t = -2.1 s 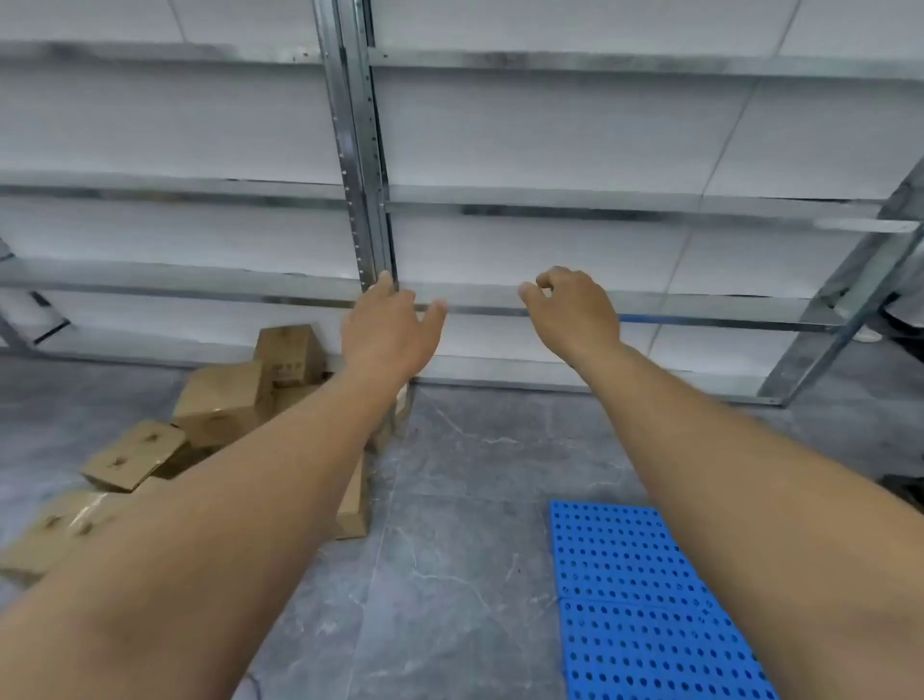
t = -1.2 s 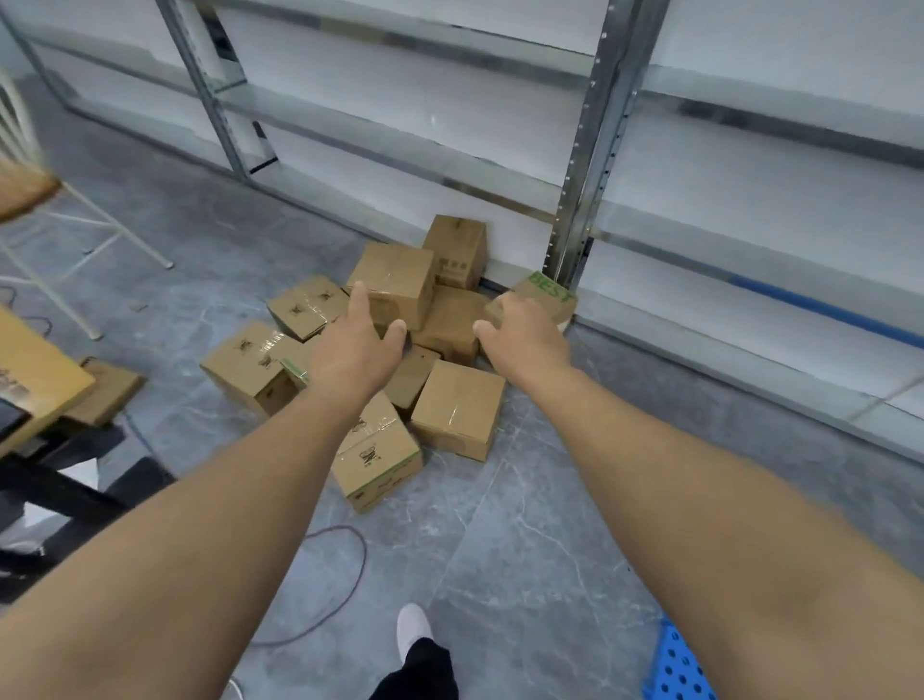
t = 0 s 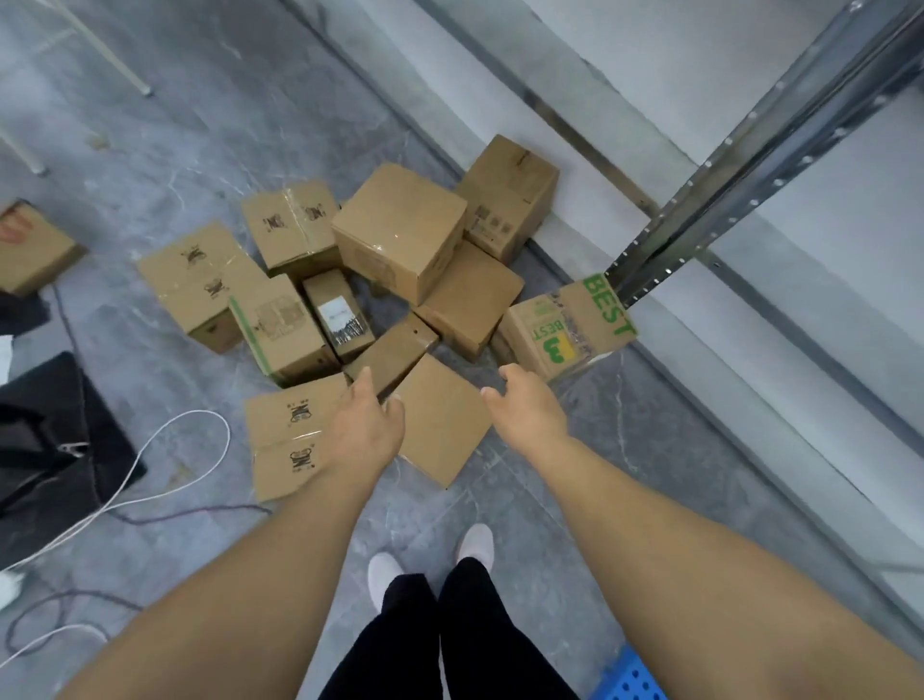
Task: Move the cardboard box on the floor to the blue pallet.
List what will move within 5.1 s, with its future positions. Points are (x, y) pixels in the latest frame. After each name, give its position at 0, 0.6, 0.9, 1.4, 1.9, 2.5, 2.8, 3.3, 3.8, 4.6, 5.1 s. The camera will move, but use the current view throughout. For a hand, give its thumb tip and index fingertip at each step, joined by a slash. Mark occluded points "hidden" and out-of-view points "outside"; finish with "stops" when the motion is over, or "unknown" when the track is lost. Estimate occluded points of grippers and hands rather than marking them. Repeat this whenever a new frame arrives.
plain taped cardboard box: (439, 419) (439, 419) (439, 419) (427, 418) (450, 417) (479, 418) (522, 439) (712, 622) outside outside outside
left hand: (392, 392)/(361, 365) (407, 427)/(374, 424) (426, 445)/(396, 450) (435, 463)/(416, 465) (437, 458)/(411, 449) (429, 434)/(419, 423) (466, 440)/(463, 422) (664, 572)/(661, 550) outside outside outside
right hand: (486, 382)/(500, 366) (476, 375)/(482, 368) (477, 392)/(481, 384) (480, 406)/(485, 396) (506, 396)/(508, 389) (558, 424)/(551, 428) (590, 477)/(591, 477) outside outside outside outside

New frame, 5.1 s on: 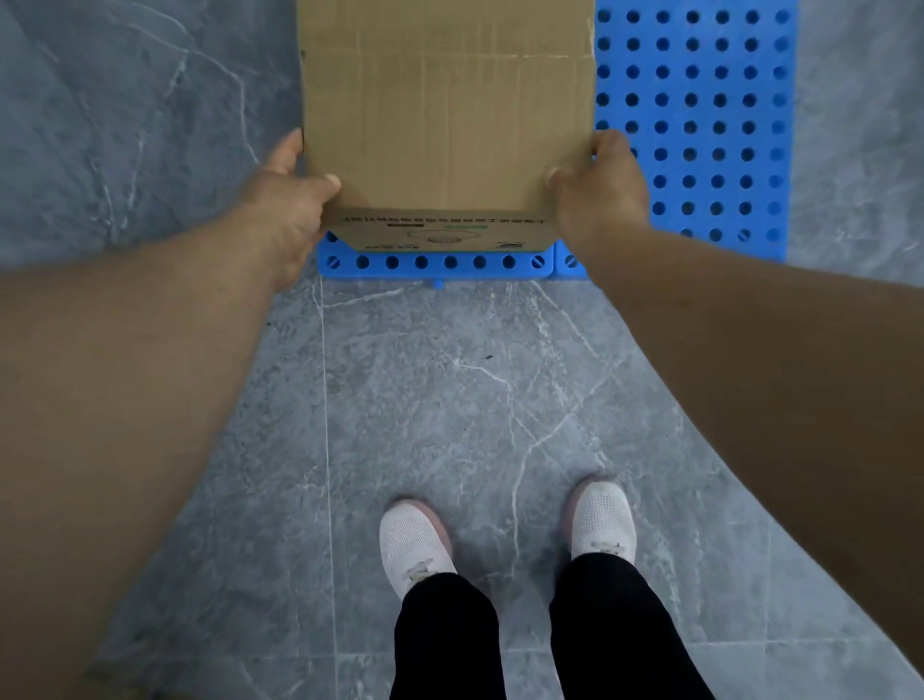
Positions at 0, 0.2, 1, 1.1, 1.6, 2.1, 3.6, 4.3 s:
plain taped cardboard box: (449, 113) (448, 123) (467, 47) stops
left hand: (333, 187)/(312, 134) (334, 188)/(305, 137) (273, 235)/(183, 181) (228, 309)/(126, 244) unknown
right hand: (564, 163)/(574, 148) (564, 167)/(578, 148) (588, 203)/(577, 176) (594, 212)/(582, 187) unknown

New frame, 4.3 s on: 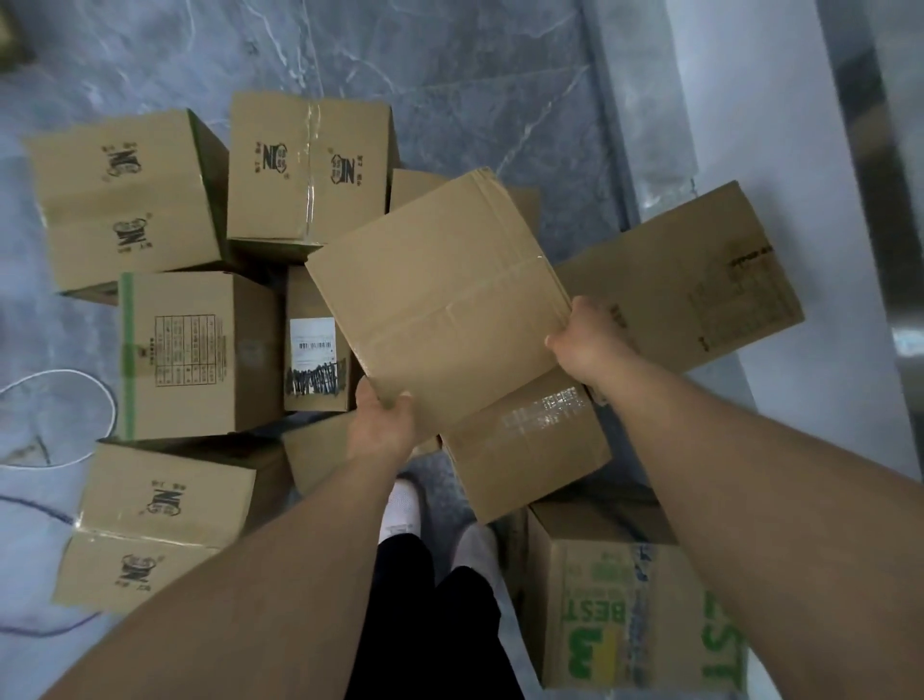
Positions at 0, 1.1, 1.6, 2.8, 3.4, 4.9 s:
taped cardboard box with a dented corner: (440, 303) hidden hidden hidden outside outside

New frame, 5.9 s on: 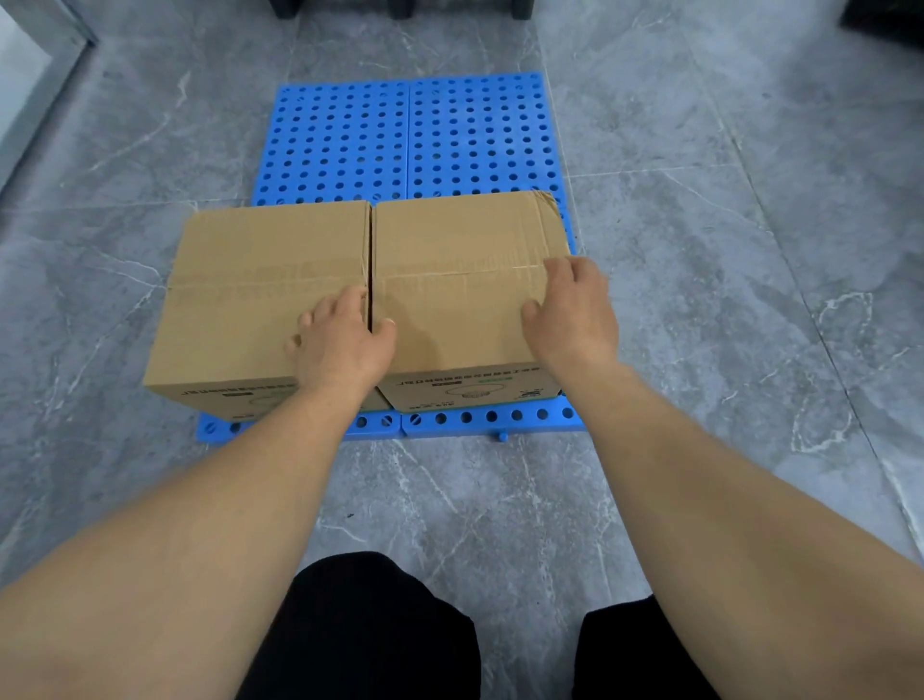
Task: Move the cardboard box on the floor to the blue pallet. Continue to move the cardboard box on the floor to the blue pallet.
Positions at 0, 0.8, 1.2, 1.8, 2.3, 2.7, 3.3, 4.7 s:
taped cardboard box with a dented corner: (466, 293) (487, 287) stops
left hand: (384, 315)/(360, 282) (112, 493)/(103, 457) unknown
right hand: (541, 296)/(549, 263) (358, 355)/(386, 346) unknown

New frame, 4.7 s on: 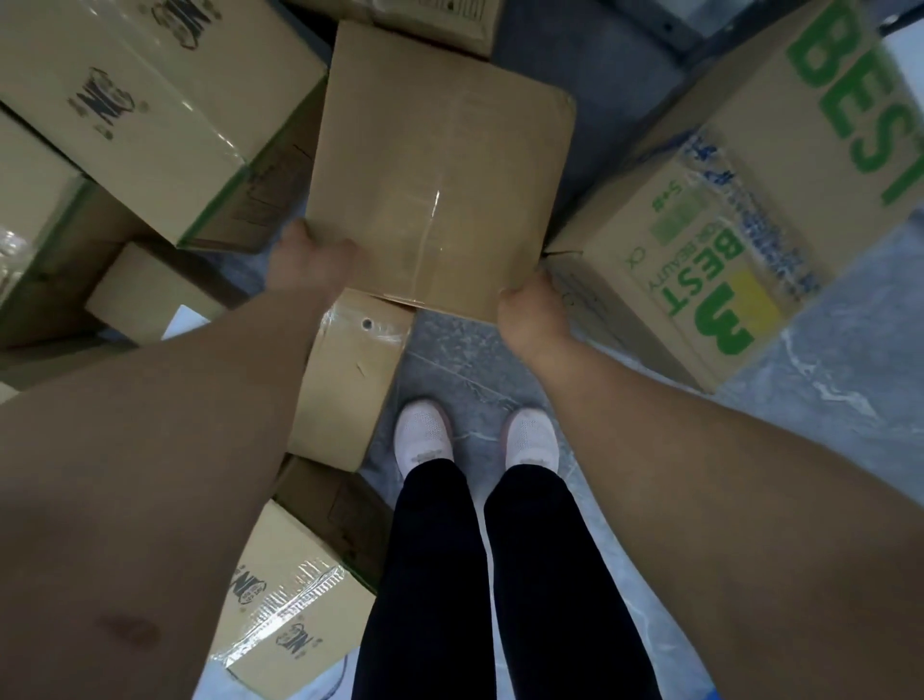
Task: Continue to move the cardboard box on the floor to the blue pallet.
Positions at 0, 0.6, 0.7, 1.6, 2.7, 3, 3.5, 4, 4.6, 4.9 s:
brown cardboard box with a printed side panel: (437, 173) (398, 256) (399, 316) hidden hidden outside outside outside outside outside
left hand: (347, 243)/(315, 226) (198, 381)/(118, 336) (132, 493)/(64, 427) unknown
right hand: (514, 290)/(527, 284) (652, 343)/(645, 327) (738, 403)/(697, 393) unknown

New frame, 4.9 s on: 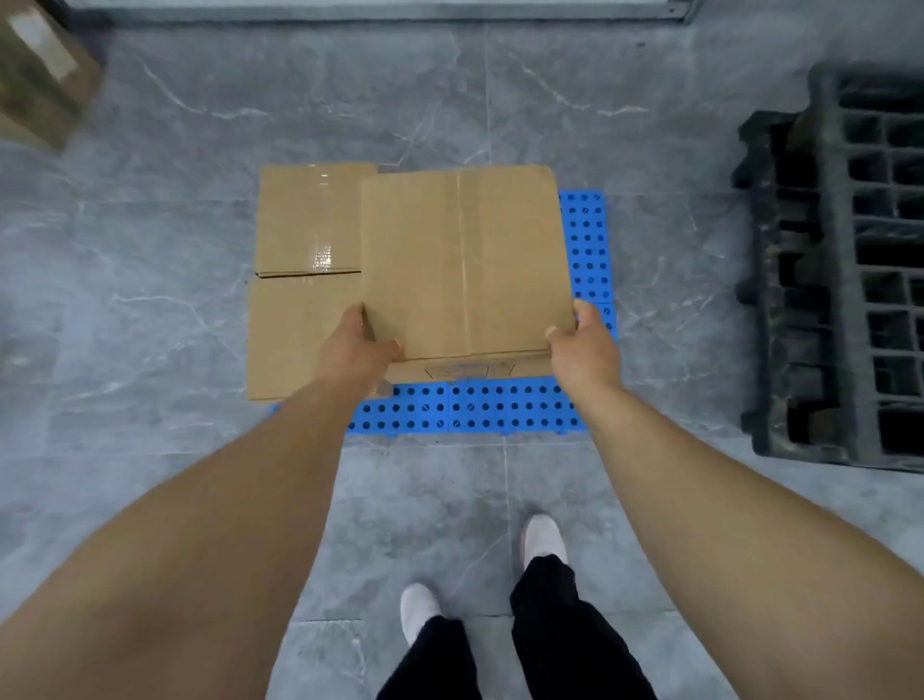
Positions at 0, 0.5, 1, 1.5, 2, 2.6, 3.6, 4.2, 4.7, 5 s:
brown cardboard box with a printed side panel: (466, 270) (456, 326) (438, 342) (436, 344) (437, 354) (434, 356) (367, 423) (367, 423) hidden hidden
left hand: (393, 339)/(365, 303) (404, 365)/(381, 334) (394, 380)/(378, 360) (387, 384)/(373, 353) (387, 389)/(371, 356) (380, 390)/(360, 358) (187, 600)/(205, 575) outside unknown
right hand: (560, 325)/(576, 298) (516, 355)/(529, 335) (496, 363)/(497, 349) (495, 370)/(497, 353) (495, 383)/(504, 363) (493, 381)/(506, 354) (326, 496)/(374, 481) outside outside outside

